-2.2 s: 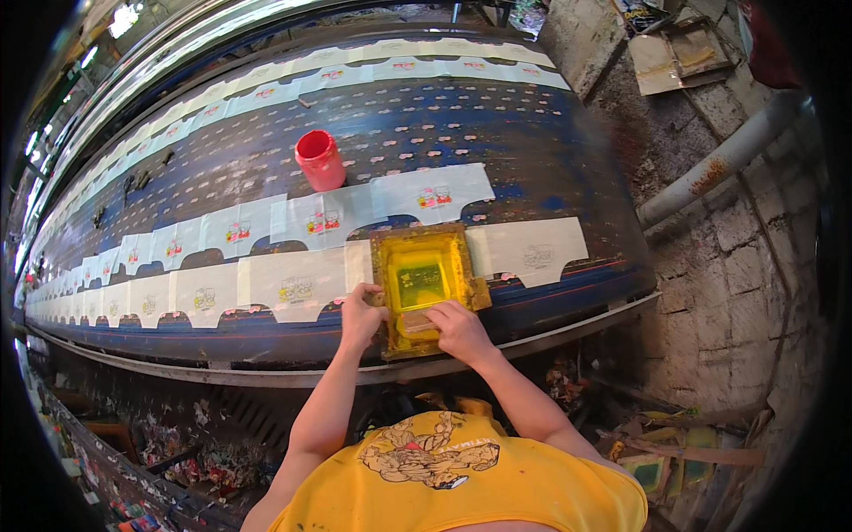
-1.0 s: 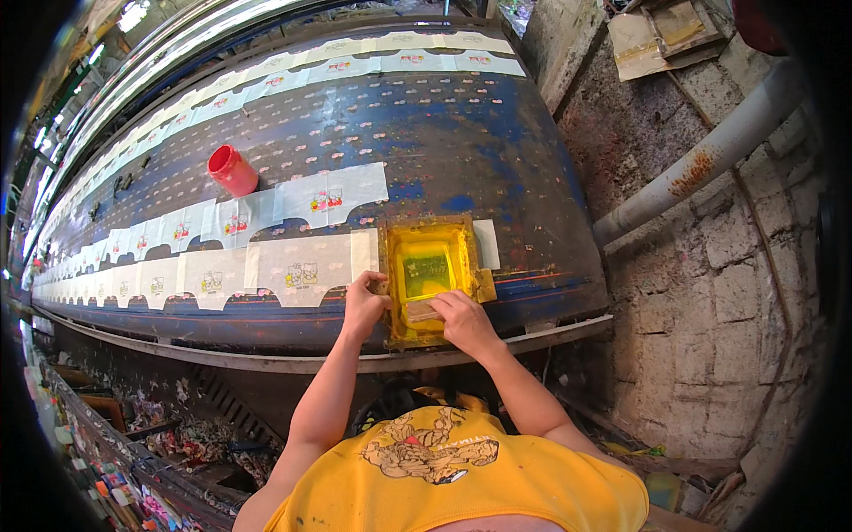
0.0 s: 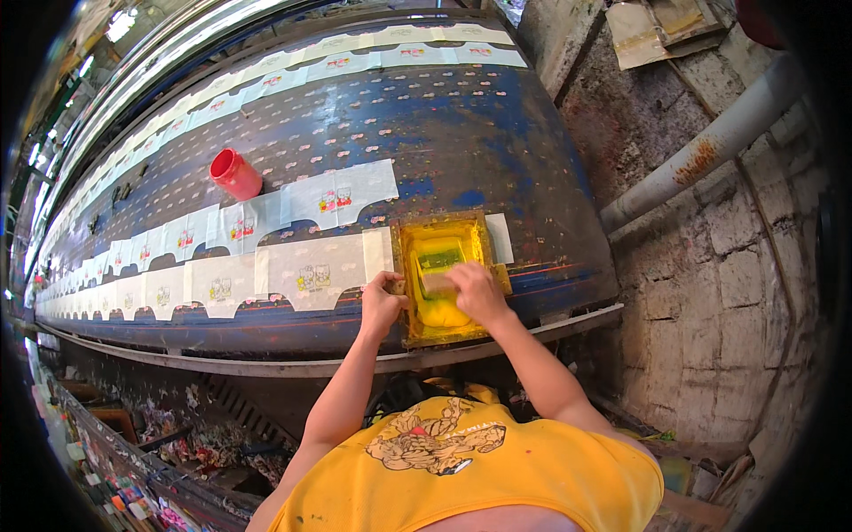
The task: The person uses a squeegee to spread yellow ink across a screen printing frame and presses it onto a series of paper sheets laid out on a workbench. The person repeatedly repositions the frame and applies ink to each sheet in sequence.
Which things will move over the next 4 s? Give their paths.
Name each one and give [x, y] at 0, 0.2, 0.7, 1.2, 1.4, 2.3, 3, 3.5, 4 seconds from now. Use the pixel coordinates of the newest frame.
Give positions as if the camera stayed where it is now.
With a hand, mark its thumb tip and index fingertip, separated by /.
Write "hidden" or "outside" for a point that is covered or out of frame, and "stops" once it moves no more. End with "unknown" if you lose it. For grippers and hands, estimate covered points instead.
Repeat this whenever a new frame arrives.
wooden screen printing frame with yellow ink: [445, 277] [445, 275] [525, 259] [643, 281] [635, 266] [599, 238] [584, 244] [578, 255] [563, 229]
wooden squeegee: [443, 281] [451, 319] [531, 316] [643, 331] [641, 313] [633, 258] [618, 230] [612, 237] [601, 218]
left hand: [407, 301]/[400, 281] [407, 301]/[401, 281] [480, 290]/[472, 264] [615, 304]/[609, 279] [612, 293]/[604, 271] [605, 286]/[588, 281] [618, 277]/[605, 289] [611, 286]/[598, 298] [597, 266]/[582, 276]
right hand: [460, 284]/[450, 277] [471, 329]/[457, 313] [564, 317]/[580, 295] [678, 315]/[667, 321] [674, 291]/[662, 302] [634, 200]/[624, 209] [576, 183]/[578, 188] [569, 193]/[572, 195] [560, 172]/[562, 175]

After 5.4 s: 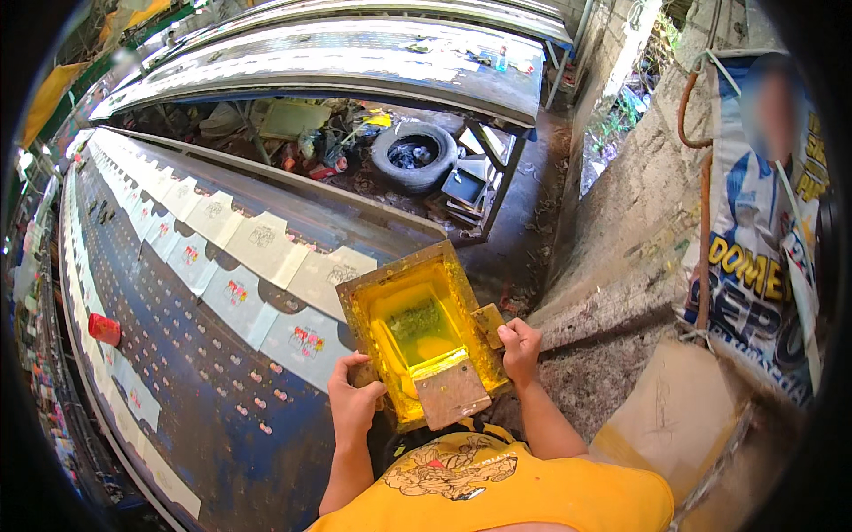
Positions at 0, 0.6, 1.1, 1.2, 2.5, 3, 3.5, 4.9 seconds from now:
wooden screen printing frame with yellow ink: [421, 334] [427, 232] [426, 185] [433, 169] [355, 288] [354, 285] stops
wooden squeegee: [451, 392] [463, 269] [469, 200] [478, 179] [381, 230] [367, 238] stops
left hand: [379, 385]/[365, 361] [399, 276]/[383, 257] [416, 223]/[398, 215] [433, 204]/[413, 199] [408, 292]/[401, 309] [392, 284]/[388, 303] stops
right hand: [501, 327]/[503, 338] [498, 225]/[502, 238] [480, 167]/[487, 176] [481, 148]/[486, 157] [319, 234]/[321, 242] [316, 247]/[317, 251] [318, 246]/[321, 249] [349, 222]/[332, 229]

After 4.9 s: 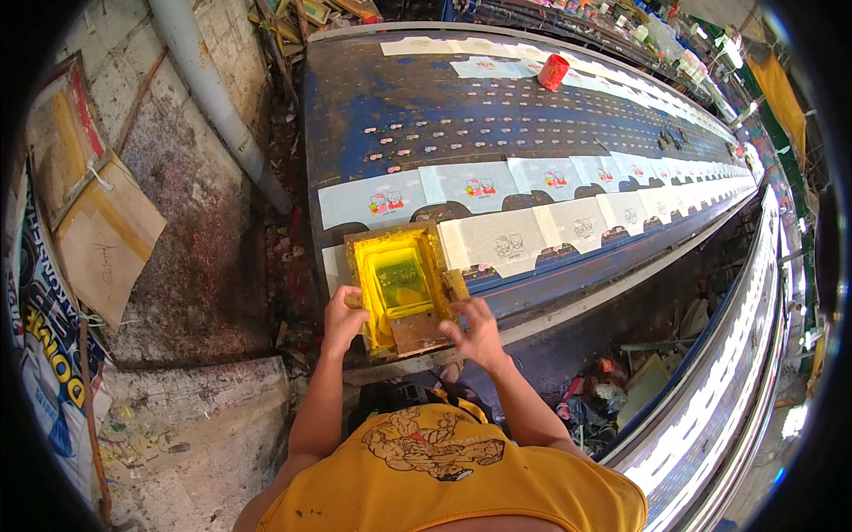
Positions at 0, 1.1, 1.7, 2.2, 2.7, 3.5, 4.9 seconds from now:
wooden screen printing frame with yellow ink: [402, 289] [401, 286] [402, 291] [399, 285] [394, 274] [504, 262] [507, 260]
wooden squeegee: [419, 331] [413, 318] [393, 261] [404, 316] [416, 330] [520, 306] [524, 292]
left hand: [366, 313]/[359, 294] [367, 314]/[360, 294] [368, 316]/[358, 295] [366, 313]/[359, 293] [359, 308]/[350, 285] [476, 286]/[467, 267] [480, 287]/[472, 269]
right hand: [442, 324]/[454, 305] [432, 330]/[417, 313] [406, 264]/[400, 258] [424, 331]/[410, 313] [439, 338]/[439, 315] [553, 273]/[551, 260] [537, 300]/[529, 286]

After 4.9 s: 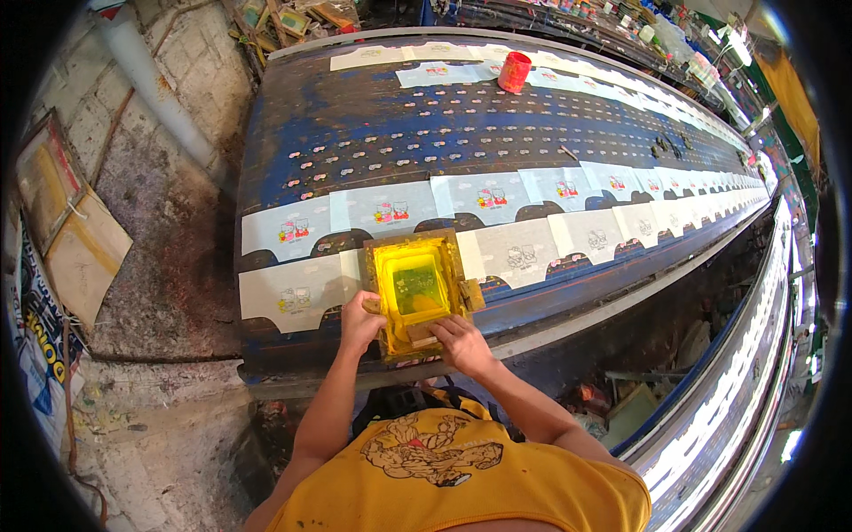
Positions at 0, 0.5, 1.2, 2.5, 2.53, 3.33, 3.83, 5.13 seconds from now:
wooden screen printing frame with yellow ink: [418, 293] [418, 296] [493, 269] [517, 277] [516, 277] [531, 267] [596, 250] [590, 254]
wooden squeegee: [429, 330] [414, 279] [500, 296] [529, 295] [527, 288] [542, 291] [604, 270] [594, 239]
left hand: [382, 320]/[378, 300] [384, 319]/[377, 300] [458, 297]/[449, 276] [489, 300]/[481, 282] [490, 299]/[482, 282] [501, 293]/[492, 274] [570, 272]/[564, 255] [572, 273]/[565, 257]
right hand: [445, 341]/[432, 325] [421, 286]/[423, 278] [516, 307]/[506, 291] [541, 305]/[534, 292] [539, 298]/[532, 285] [555, 302]/[547, 285] [614, 278]/[608, 264] [601, 245]/[598, 237]

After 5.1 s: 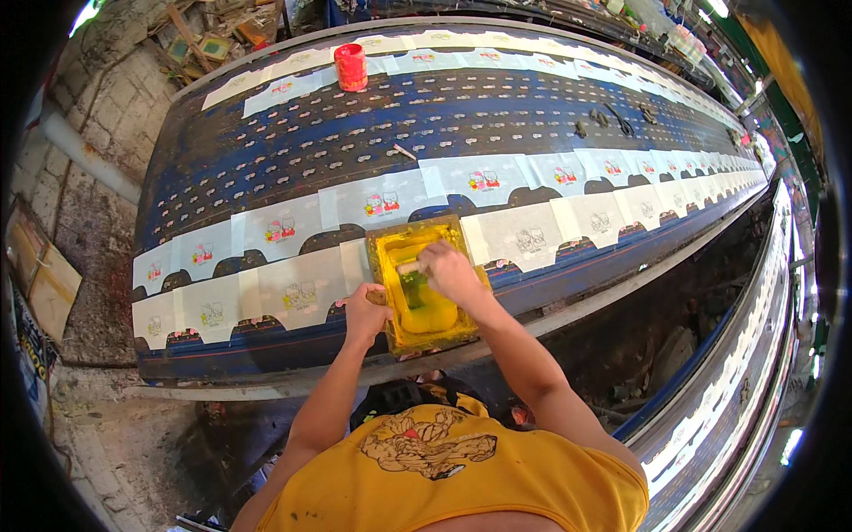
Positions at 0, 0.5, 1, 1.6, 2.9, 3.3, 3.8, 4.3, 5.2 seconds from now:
wooden screen printing frame with yellow ink: [423, 283] [426, 281] [520, 251] [533, 253] [530, 256] [546, 246] [602, 231] [601, 234] [597, 238]
wooden squeegee: [417, 266] [431, 306] [529, 275] [542, 273] [535, 260] [557, 268] [612, 249] [611, 250] [597, 223]
left hand: [389, 310]/[381, 289] [390, 310]/[381, 290] [485, 281]/[475, 261] [501, 278]/[491, 259] [505, 283]/[494, 264] [517, 272]/[508, 254] [577, 254]/[570, 238] [576, 255]/[568, 239] [582, 259]/[573, 242]
right hand: [431, 274]/[424, 263] [450, 314]/[437, 301] [542, 286]/[532, 269] [554, 281]/[546, 268] [547, 266]/[540, 257] [571, 277]/[562, 263] [620, 256]/[615, 244] [617, 261]/[614, 247] [605, 230]/[602, 221]

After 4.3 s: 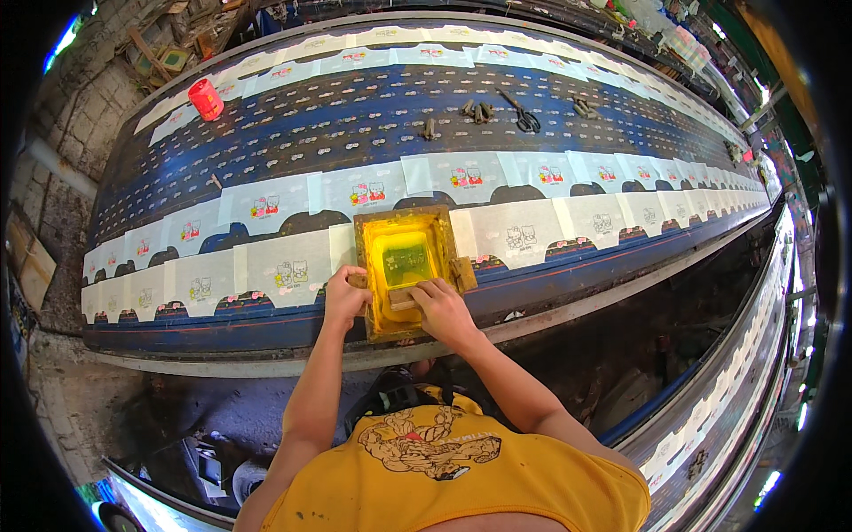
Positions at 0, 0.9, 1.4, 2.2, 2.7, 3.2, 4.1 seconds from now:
wooden screen printing frame with yellow ink: [407, 271] [408, 276] [437, 260] [522, 251] [518, 254] [519, 255] [592, 235]
wooden squeegee: [410, 297] [402, 257] [443, 286] [530, 272] [534, 286] [515, 225] [601, 256]
left hand: [369, 295]/[362, 273] [372, 302]/[366, 279] [401, 290]/[393, 269] [487, 275]/[479, 256] [488, 278]/[480, 258] [491, 279]/[483, 258] [566, 260]/[557, 242]
right hand: [424, 311]/[414, 292] [417, 266]/[410, 255] [461, 302]/[450, 280] [542, 283]/[536, 270] [546, 296]/[538, 279] [524, 237]/[523, 229] [609, 268]/[605, 253]

